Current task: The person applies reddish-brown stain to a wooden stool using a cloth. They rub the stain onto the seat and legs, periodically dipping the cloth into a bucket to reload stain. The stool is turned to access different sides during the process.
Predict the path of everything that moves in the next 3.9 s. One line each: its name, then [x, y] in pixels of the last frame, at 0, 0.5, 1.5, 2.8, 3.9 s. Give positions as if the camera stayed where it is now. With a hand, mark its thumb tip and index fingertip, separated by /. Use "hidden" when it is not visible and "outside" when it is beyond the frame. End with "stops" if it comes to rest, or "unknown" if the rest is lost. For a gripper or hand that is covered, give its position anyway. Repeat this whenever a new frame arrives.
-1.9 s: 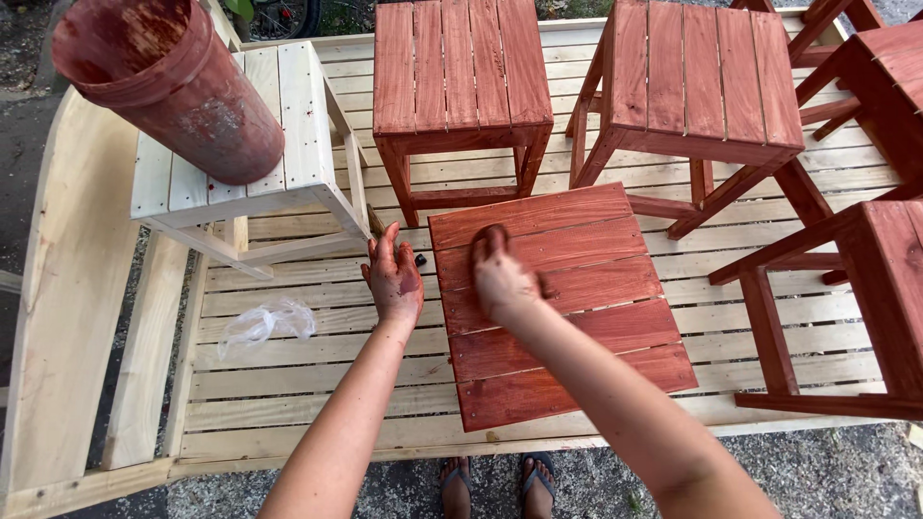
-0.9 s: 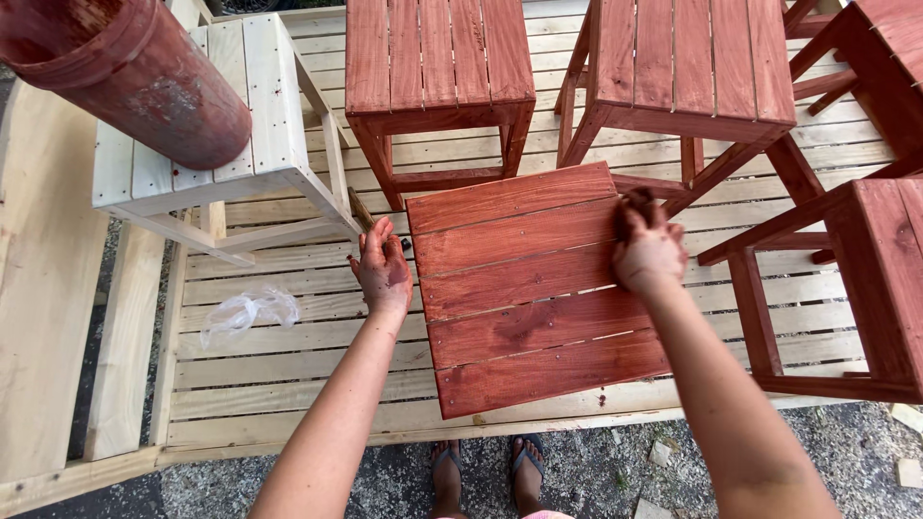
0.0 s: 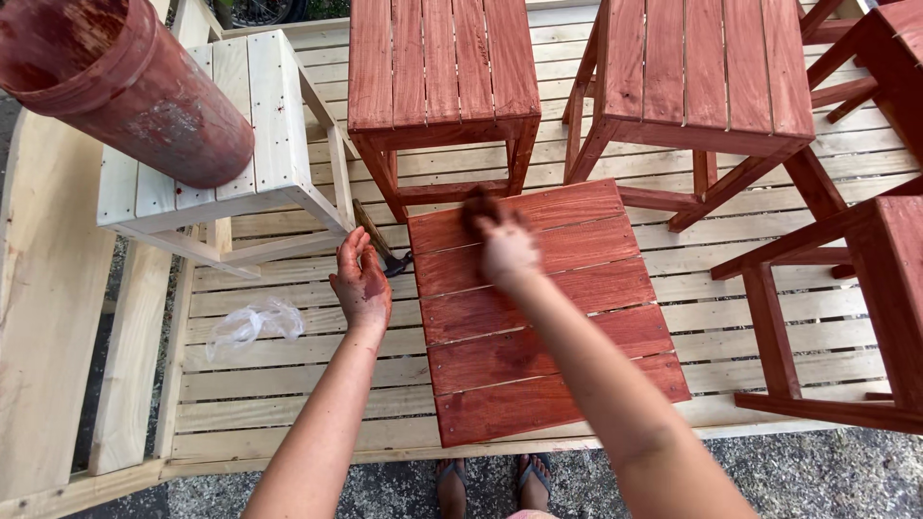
stain-soaked cloth: [482, 213] [654, 182] [616, 173] [675, 222] [473, 241]
left hand: [367, 247]/[364, 232] [386, 247]/[382, 231] [380, 248]/[374, 231] [360, 301]/[348, 282] [324, 315]/[316, 297]
right hand: [501, 253]/[476, 217] [634, 213]/[639, 176] [605, 205]/[611, 175] [654, 246]/[664, 213] [483, 274]/[472, 239]

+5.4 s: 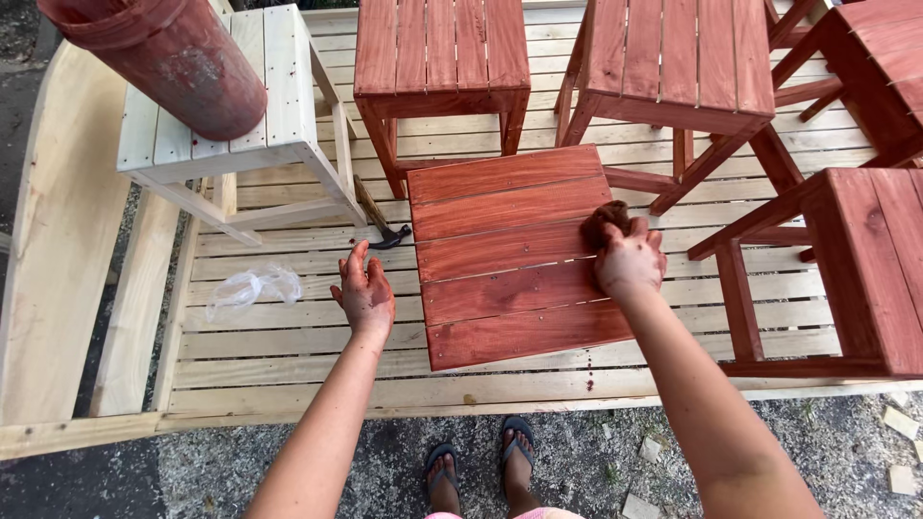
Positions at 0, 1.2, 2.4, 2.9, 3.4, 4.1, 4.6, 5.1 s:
stain-soaked cloth: [607, 226] [558, 237] [543, 238] [566, 210] [452, 241] [569, 217] [454, 259] [675, 242]
left hand: [375, 260]/[367, 244] [346, 271]/[341, 254] [345, 259]/[342, 243] [348, 253]/[345, 238] [338, 254]/[335, 239] [354, 246]/[353, 232] [344, 251]/[343, 238] [370, 251]/[371, 237]
right hand: [601, 257]/[601, 232] [556, 264]/[554, 234] [567, 265]/[531, 239] [583, 248]/[555, 216] [475, 261]/[443, 241] [587, 261]/[561, 227] [479, 285]/[443, 264] [679, 266]/[656, 232]

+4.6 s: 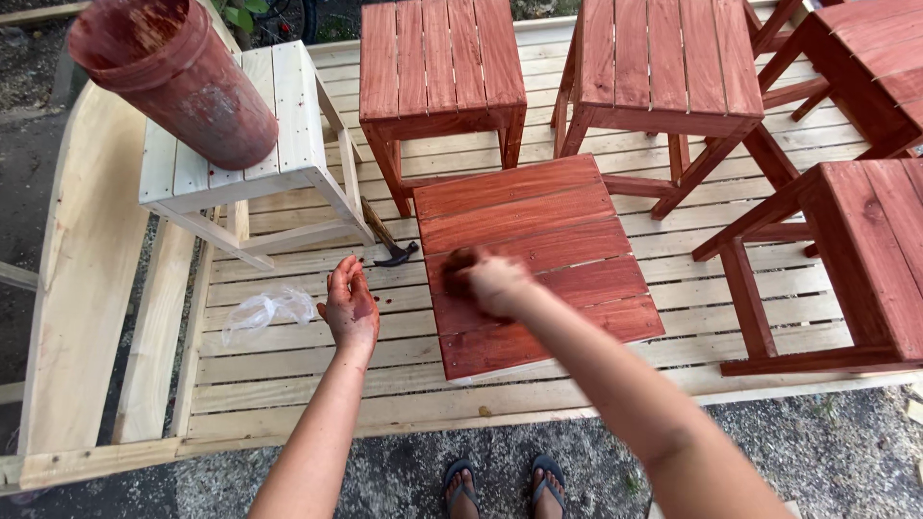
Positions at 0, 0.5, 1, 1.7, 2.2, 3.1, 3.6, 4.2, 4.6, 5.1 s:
stain-soaked cloth: [463, 271] [679, 242] [431, 297] [663, 260] [441, 312] [518, 291] [458, 338] [659, 297] [712, 313] [498, 338]
left hand: [357, 268]/[355, 256] [382, 267]/[382, 254] [375, 277]/[373, 267] [394, 275]/[391, 262] [374, 283]/[373, 271] [391, 279]/[392, 266] [402, 279]/[407, 266] [418, 285]/[420, 275] [414, 282]/[417, 269] [379, 289]/[381, 278]
right hand: [489, 294]/[452, 276] [684, 266]/[659, 234] [450, 323]/[421, 307] [676, 292]/[644, 258] [464, 340]/[427, 322] [537, 340]/[519, 290] [469, 372]/[446, 343] [665, 345]/[655, 301] [694, 335]/[703, 277] [455, 369]/[426, 321]

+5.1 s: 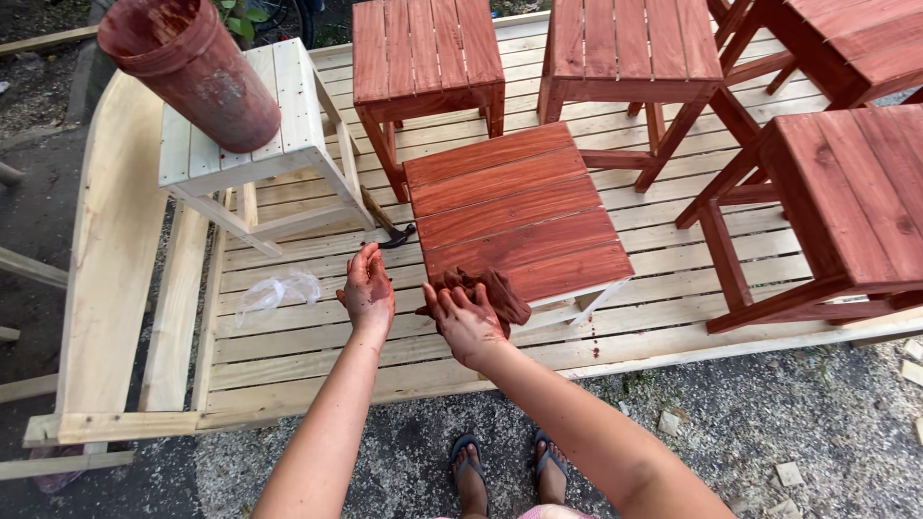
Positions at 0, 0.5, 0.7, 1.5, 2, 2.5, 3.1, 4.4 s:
stain-soaked cloth: [487, 294] [485, 313] [518, 303] [643, 305] [581, 230] [470, 289] [596, 252] [440, 255]
left hand: [376, 252]/[379, 244] [364, 252]/[370, 246] [368, 253]/[374, 246] [411, 270]/[409, 260] [397, 262]/[397, 253] [384, 268]/[385, 260] [386, 264]/[390, 258] [362, 255]/[365, 248]
right hand: [449, 324]/[420, 281] [466, 324]/[436, 285] [510, 311]/[477, 270] [645, 285]/[668, 239] [580, 220]/[581, 183] [423, 302]/[424, 265] [559, 255]/[562, 222] [417, 264]/[415, 238]

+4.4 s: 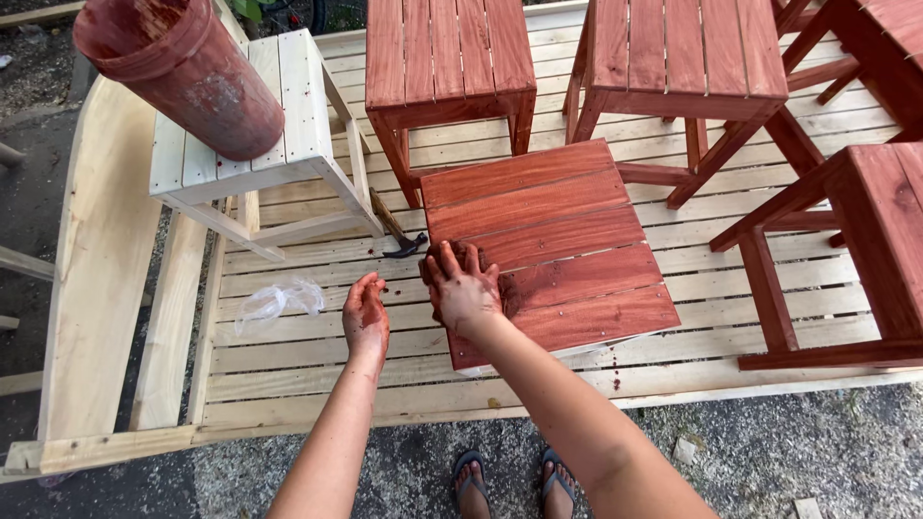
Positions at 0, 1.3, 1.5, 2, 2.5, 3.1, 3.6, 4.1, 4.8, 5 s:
stain-soaked cloth: [459, 280] [635, 280] [480, 327] [489, 347] [542, 334] [705, 295] [488, 337] [659, 308] [518, 347] [510, 353]
left hand: [373, 277]/[376, 267] [413, 287]/[413, 276] [407, 294]/[405, 281] [371, 302]/[377, 291] [377, 309]/[382, 301] [402, 295]/[408, 287] [400, 298]/[407, 291] [396, 299]/[403, 291] [401, 301]/[405, 293] [414, 302]/[416, 291]
right hand: [433, 290]/[431, 259] [635, 280]/[634, 256] [473, 360]/[466, 306] [474, 365]/[448, 332] [534, 350]/[506, 311] [680, 314]/[691, 260] [452, 340]/[444, 308] [640, 317]/[626, 273] [507, 362]/[491, 313] [496, 363]/[477, 320]

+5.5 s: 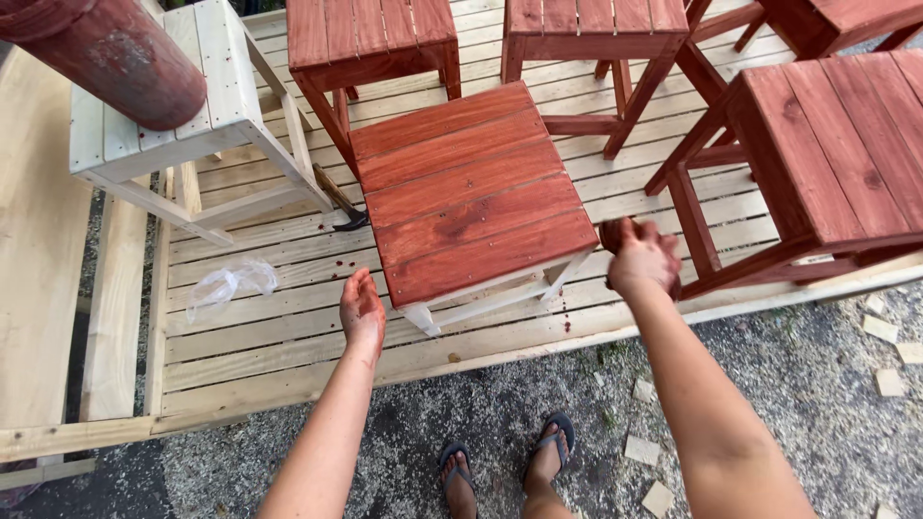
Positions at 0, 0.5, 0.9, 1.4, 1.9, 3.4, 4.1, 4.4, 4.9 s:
stain-soaked cloth: [632, 251] [588, 299] [594, 285] [553, 230] [376, 182] [553, 244] [530, 128] [530, 125] [555, 284]
partly stained wooden stool: [470, 202] [474, 202] [466, 215] [445, 205] [444, 195] [435, 194] [429, 199] stops
left hand: [373, 273]/[368, 260] [430, 314]/[414, 283] [407, 302]/[411, 294] [336, 205]/[358, 223] [325, 201]/[359, 201] [328, 202]/[339, 208] [322, 198]/[329, 208] [319, 199]/[323, 204] [321, 212]/[325, 217]
right hand: [624, 265]/[623, 220] [578, 267]/[582, 256] [591, 250]/[590, 246] [565, 197]/[569, 179] [361, 197]/[359, 158] [550, 244]/[562, 214] [517, 112]/[519, 81] [520, 124]/[520, 90] [545, 285]/[548, 263]

